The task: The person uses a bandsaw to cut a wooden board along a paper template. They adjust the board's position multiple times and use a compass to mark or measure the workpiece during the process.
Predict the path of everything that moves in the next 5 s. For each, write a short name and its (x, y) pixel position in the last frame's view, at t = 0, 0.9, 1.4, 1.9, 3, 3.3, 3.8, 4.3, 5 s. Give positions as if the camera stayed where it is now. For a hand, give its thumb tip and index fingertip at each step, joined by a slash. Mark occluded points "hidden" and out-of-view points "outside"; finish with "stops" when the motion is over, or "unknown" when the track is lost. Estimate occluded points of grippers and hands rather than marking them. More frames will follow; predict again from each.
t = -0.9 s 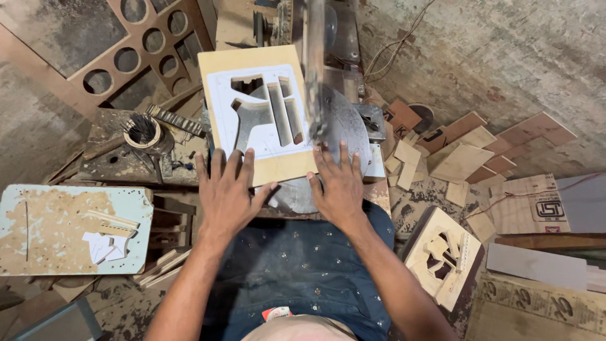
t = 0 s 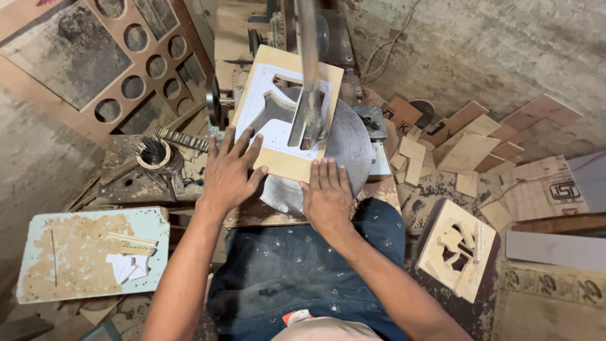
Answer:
wooden board with paper template: (286, 114) (299, 125) (298, 130) (292, 127) (287, 127) (290, 125) (292, 123) (293, 125) (305, 127)
left hand: (266, 167)/(259, 136) (264, 173)/(266, 138) (259, 160)/(262, 133) (310, 155)/(306, 137) (325, 149)/(324, 144) (323, 141)/(319, 137) (325, 145)/(323, 139) (315, 148)/(313, 140) (245, 130)/(249, 132)
right hand: (304, 184)/(317, 163) (375, 137)/(384, 142) (345, 65)/(336, 58) (323, 60)/(308, 78) (326, 96)/(339, 84) (324, 104)/(336, 76) (328, 89)/(361, 51) (370, 78)/(356, 64) (338, 175)/(331, 166)

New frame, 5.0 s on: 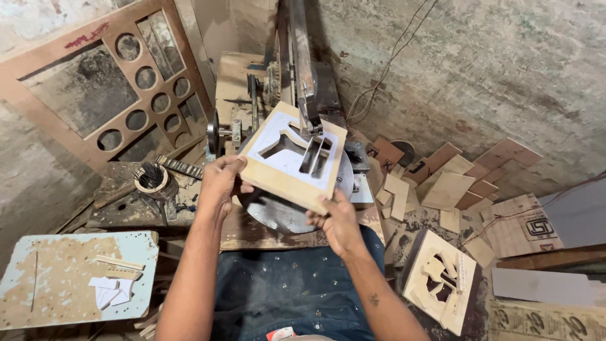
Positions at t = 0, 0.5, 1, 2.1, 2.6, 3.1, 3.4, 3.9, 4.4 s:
wooden board with paper template: (294, 155) (197, 179) (239, 279) (236, 297) (231, 295) (231, 292) (236, 289) (235, 291) (233, 293)
perforated wooden strip: (122, 274) (122, 274) (122, 274) (116, 226) (184, 254) (195, 259) stops
paper-faced wooden strip: (120, 262) (120, 262) (120, 262) (117, 221) (187, 249) (228, 276) (222, 275) (218, 283) (218, 283)
left hand: (241, 156)/(244, 158) (156, 267)/(150, 249) outside (124, 234)/(106, 221) (194, 264)/(173, 242) (220, 292)/(218, 268) (206, 284)/(192, 266) (119, 282)/(107, 272) (98, 288)/(89, 282)
right hand: (322, 198)/(317, 191) (264, 239)/(259, 202) (278, 270)/(286, 286) (271, 290)/(278, 305) (263, 289)/(270, 301) (272, 285)/(272, 299) (275, 286)/(276, 300) (273, 288)/(277, 299) (269, 292)/(277, 303)

